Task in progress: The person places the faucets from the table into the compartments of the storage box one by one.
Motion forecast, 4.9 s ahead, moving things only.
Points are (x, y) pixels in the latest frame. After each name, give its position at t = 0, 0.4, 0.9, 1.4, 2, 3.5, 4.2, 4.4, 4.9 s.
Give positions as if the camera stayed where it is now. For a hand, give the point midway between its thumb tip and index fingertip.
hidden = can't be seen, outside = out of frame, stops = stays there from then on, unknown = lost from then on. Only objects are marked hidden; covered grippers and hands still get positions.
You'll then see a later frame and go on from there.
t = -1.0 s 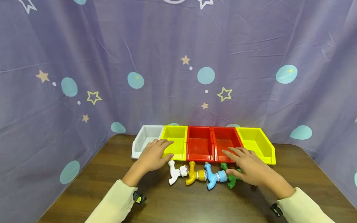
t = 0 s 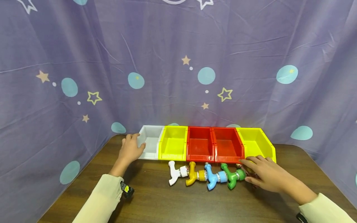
brown faucet: (247, 173) (247, 173) (252, 177) (253, 179) (260, 180) (253, 145) (249, 147) stops
left hand: (138, 139) (132, 141) (131, 141) (131, 141) (131, 141) (131, 144) stops
right hand: (238, 170) (244, 178) (247, 185) (246, 186) (254, 188) (247, 151) (242, 152) (243, 153) (244, 154)

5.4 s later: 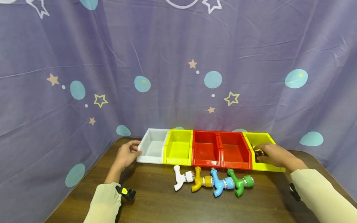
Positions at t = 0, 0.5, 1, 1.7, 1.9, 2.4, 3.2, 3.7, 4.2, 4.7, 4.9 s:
green faucet: (239, 183) (239, 183) (239, 183) (239, 183) (239, 182) (239, 182) (245, 181) (242, 168) (234, 154) (230, 150) (229, 148)
right hand: (251, 156) (255, 156) (253, 163) (238, 182) (235, 185) (232, 188) (238, 187) (237, 173) (229, 158) (224, 153) (224, 152)

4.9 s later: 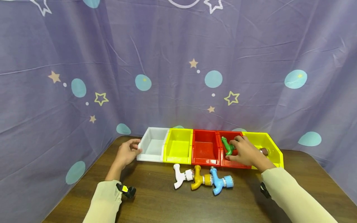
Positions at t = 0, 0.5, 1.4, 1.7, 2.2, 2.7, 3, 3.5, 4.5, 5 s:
right hand: (224, 151) (223, 152) (223, 155) (223, 153) (226, 155) (222, 164) (218, 172) (213, 185) (215, 187) (216, 187)

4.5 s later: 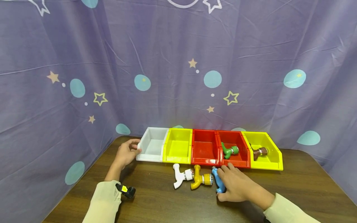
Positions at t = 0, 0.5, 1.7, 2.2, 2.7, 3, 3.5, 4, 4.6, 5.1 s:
light blue faucet: (220, 181) (221, 181) (209, 153) (204, 146) (202, 145) (201, 145) (200, 147) stops
right hand: (215, 187) (215, 186) (205, 159) (199, 152) stops

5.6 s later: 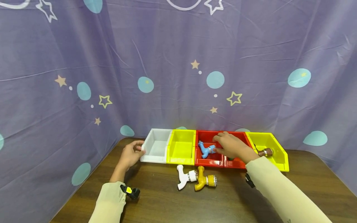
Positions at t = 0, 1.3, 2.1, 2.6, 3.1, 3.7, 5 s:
left hand: (140, 147) (140, 147) (140, 147) (140, 147) (140, 147) (160, 143) (180, 184)
right hand: (210, 147) (254, 144) (278, 144) (282, 147) (281, 151) stops

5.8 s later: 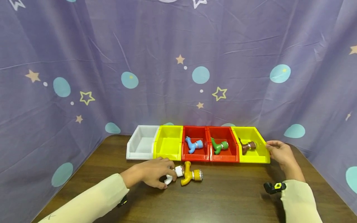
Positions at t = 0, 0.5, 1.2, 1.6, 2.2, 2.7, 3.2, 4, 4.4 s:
white faucet: (172, 174) (171, 173) (170, 156) (170, 145) (171, 140) (171, 141) (171, 144) stops
left hand: (167, 185) (165, 185) (162, 167) (162, 156) (165, 149) (165, 149) (166, 151) (166, 150) (169, 146)

